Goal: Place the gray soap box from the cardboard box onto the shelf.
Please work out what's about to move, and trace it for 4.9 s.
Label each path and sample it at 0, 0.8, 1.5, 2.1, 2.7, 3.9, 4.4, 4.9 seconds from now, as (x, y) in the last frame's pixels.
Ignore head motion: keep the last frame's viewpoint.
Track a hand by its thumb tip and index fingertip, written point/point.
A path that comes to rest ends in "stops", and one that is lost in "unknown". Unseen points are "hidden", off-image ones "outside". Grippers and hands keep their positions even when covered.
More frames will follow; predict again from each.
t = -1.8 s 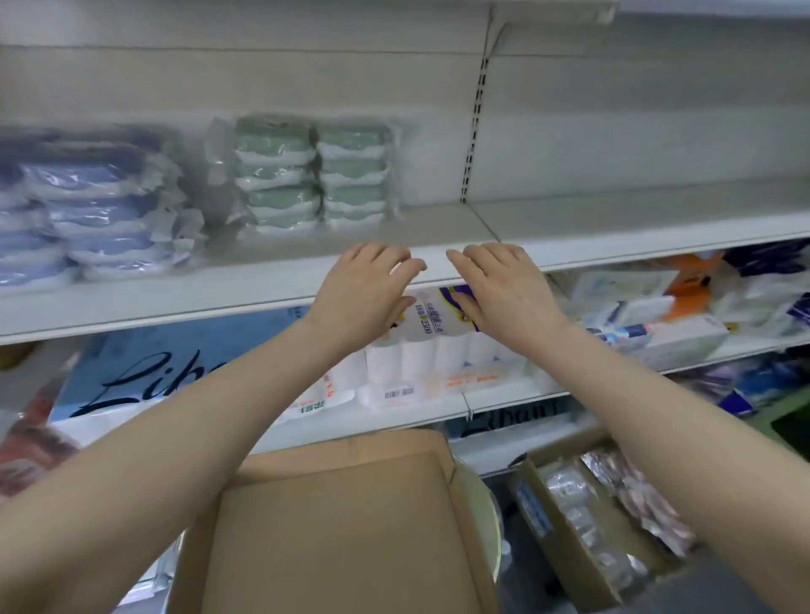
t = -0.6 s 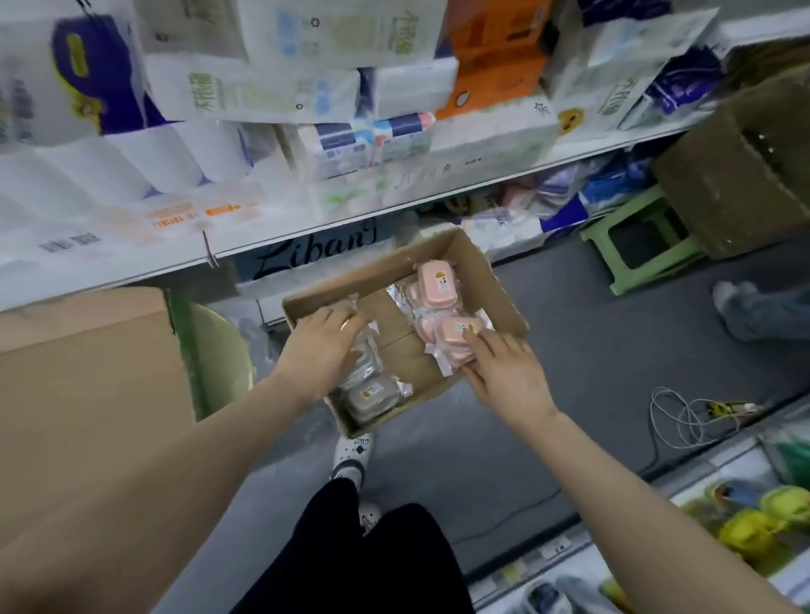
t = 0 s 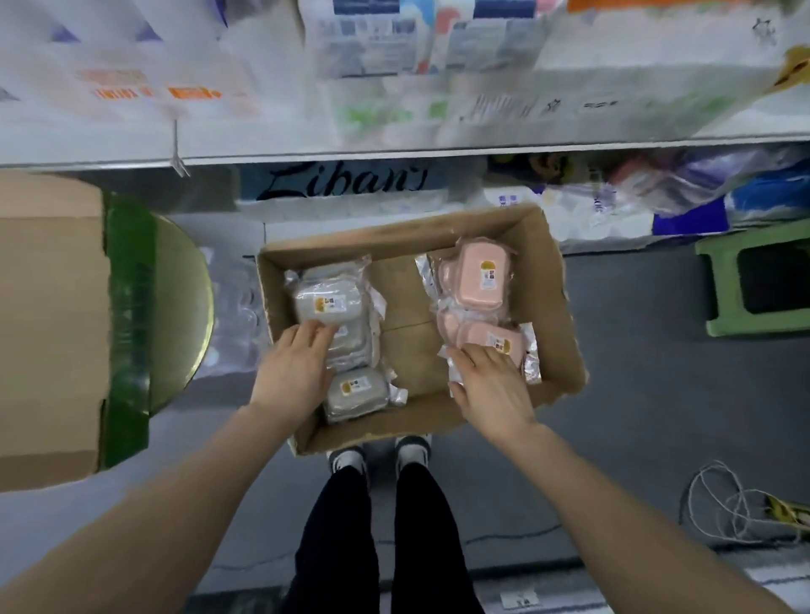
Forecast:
gray soap box in plastic wrap: (329, 301) (343, 287) (252, 300) (242, 312) outside hidden hidden hidden
gray soap box in plastic wrap: (346, 341) (346, 341) (325, 339) (361, 329) (207, 7) hidden hidden hidden
left hand: (328, 374)/(329, 332) (346, 316)/(327, 263) (257, 328)/(224, 282) (254, 344)/(212, 282) outside unknown
right hand: (457, 390)/(451, 358) (422, 345)/(417, 319) (330, 357)/(323, 313) (361, 363)/(378, 308) (228, 143)/outside unknown

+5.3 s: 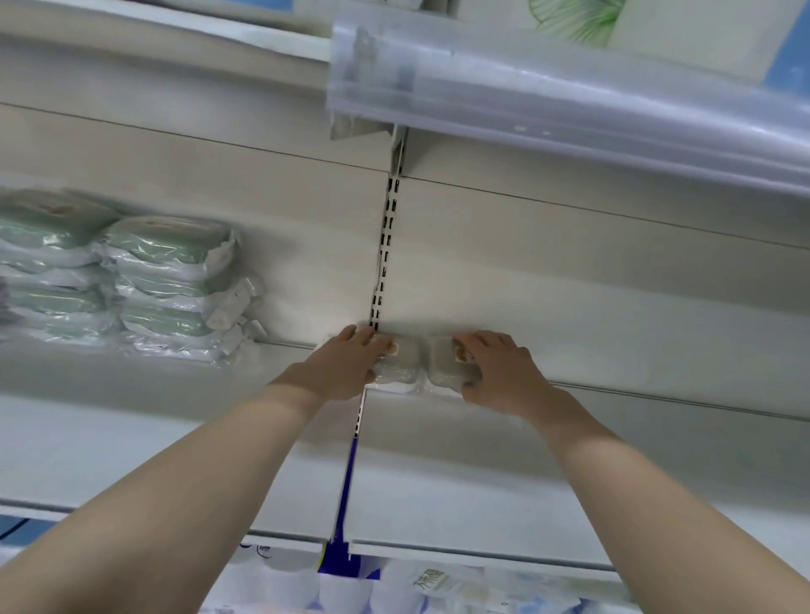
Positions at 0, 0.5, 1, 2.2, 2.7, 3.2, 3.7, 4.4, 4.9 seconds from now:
gray soap box in plastic wrap: (456, 363) (452, 368) (462, 383) stops
left hand: (367, 372)/(387, 340) (366, 375)/(384, 344) (392, 421)/(407, 384) outside outside outside outside outside outside
right hand: (467, 386)/(458, 342) (466, 393)/(454, 351) (488, 431)/(487, 382) outside outside outside outside outside outside

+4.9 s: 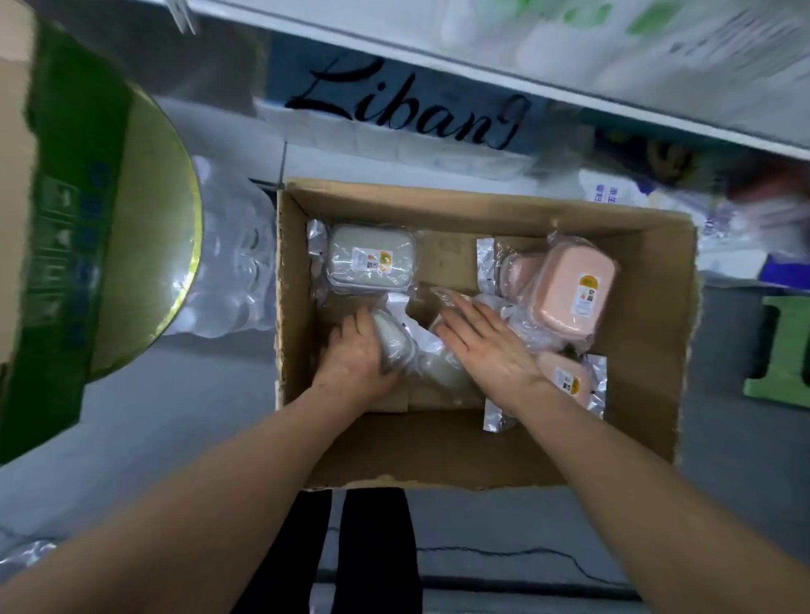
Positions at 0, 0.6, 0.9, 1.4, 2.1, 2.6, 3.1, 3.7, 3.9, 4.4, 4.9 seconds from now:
gray soap box in plastic wrap: (448, 354) (651, 381) hidden hidden hidden hidden hidden hidden hidden hidden hidden
gray soap box in plastic wrap: (383, 341) (358, 279) hidden hidden hidden hidden hidden hidden hidden hidden hidden
left hand: (410, 366)/(363, 302) (407, 344)/(306, 199) unknown
right hand: (491, 362)/(447, 321) (538, 409)/(629, 271) unknown

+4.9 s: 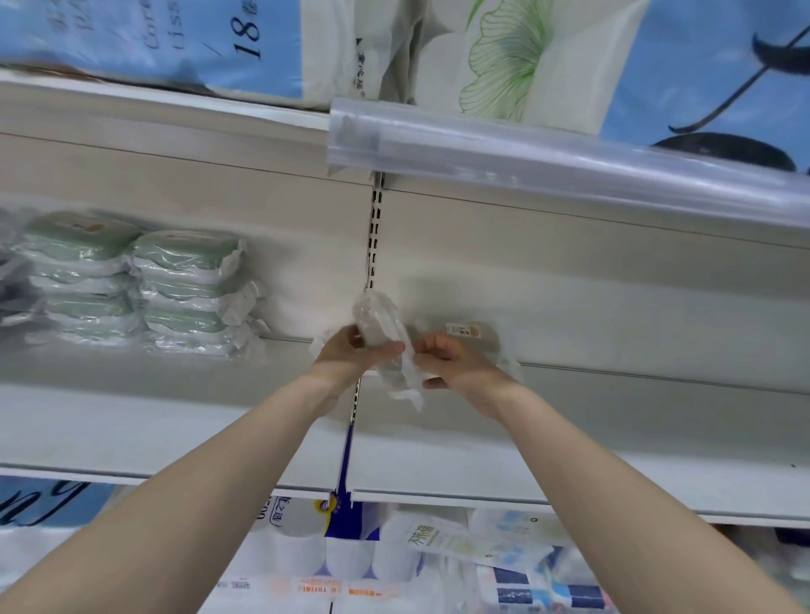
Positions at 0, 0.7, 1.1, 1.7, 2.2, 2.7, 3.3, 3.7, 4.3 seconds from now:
gray soap box in plastic wrap: (462, 341) (444, 331) (444, 332) (452, 339) stops
left hand: (407, 347)/(390, 338) (381, 348)/(387, 312) (368, 362)/(383, 322) (395, 386)/(409, 348) (472, 492)/(480, 447) outside outside outside outside
right hand: (415, 360)/(408, 356) (451, 349)/(454, 325) (451, 362)/(452, 323) (476, 372)/(482, 332) (555, 499)/(552, 440) outside outside outside outside

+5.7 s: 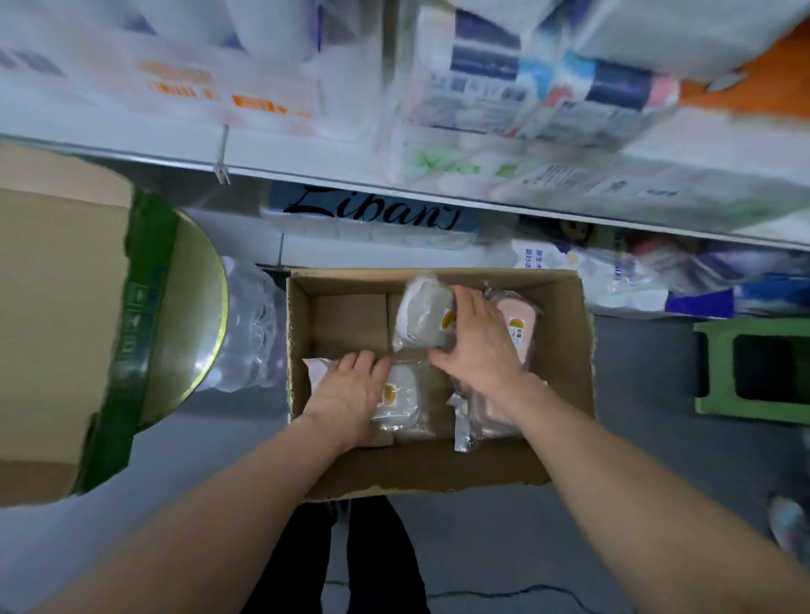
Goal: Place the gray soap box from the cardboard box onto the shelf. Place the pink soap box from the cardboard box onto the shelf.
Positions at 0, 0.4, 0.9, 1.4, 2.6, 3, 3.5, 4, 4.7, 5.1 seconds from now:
gray soap box in plastic wrap: (391, 396) (367, 363) hidden hidden hidden hidden hidden hidden hidden hidden
gray soap box in plastic wrap: (428, 315) (514, 276) hidden hidden hidden hidden hidden hidden hidden hidden
left hand: (381, 422)/(392, 352) (362, 410)/(349, 292) unknown
right hand: (427, 353)/(450, 289) (489, 336)/(556, 231) unknown

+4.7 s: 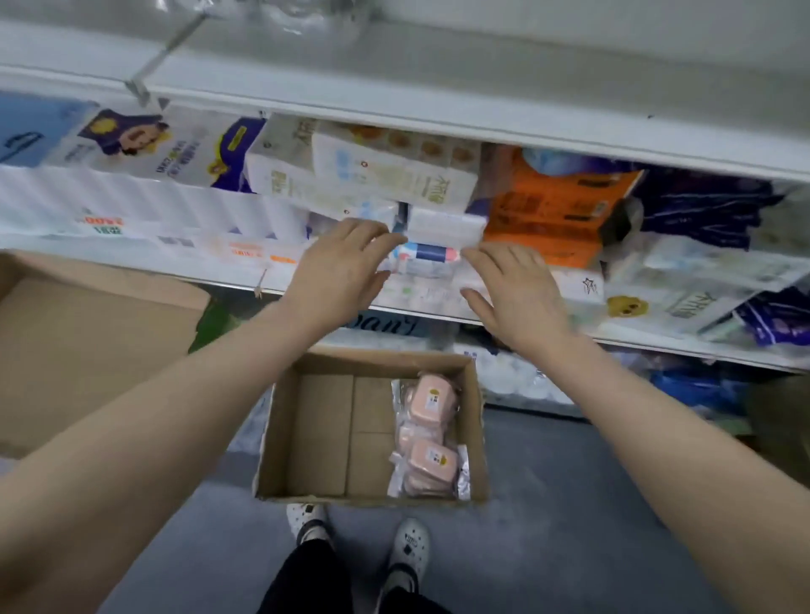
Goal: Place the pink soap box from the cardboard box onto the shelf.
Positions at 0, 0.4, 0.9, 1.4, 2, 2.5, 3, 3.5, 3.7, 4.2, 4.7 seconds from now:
pink soap box in plastic wrap: (432, 400) (432, 400) (434, 396) (395, 418) (368, 414) (370, 320) (374, 121) (430, 25) (454, 26) (460, 17) (462, 17)
pink soap box in plastic wrap: (433, 461) (433, 461) (433, 461) (426, 463) (428, 423) (454, 321) (503, 118) (554, 32) (567, 35) (536, 9) (529, 23)
left hand: (382, 271)/(392, 238) (384, 414)/(401, 384) (411, 399)/(451, 392) (390, 432)/(396, 399) (373, 432)/(358, 397) (379, 349)/(364, 296) (387, 152)/(369, 77) (444, 47)/(427, 0) (454, 45)/(458, 2) (460, 28)/outside (463, 26)/outside
right hand: (468, 289)/(472, 254) (461, 435)/(461, 408) (444, 475)/(444, 457) (437, 489)/(439, 449) (427, 451)/(444, 413) (449, 354)/(477, 306) (496, 171)/(540, 89) (557, 80)/(583, 7) (573, 72)/outside (551, 38)/outside (549, 52)/(530, 15)

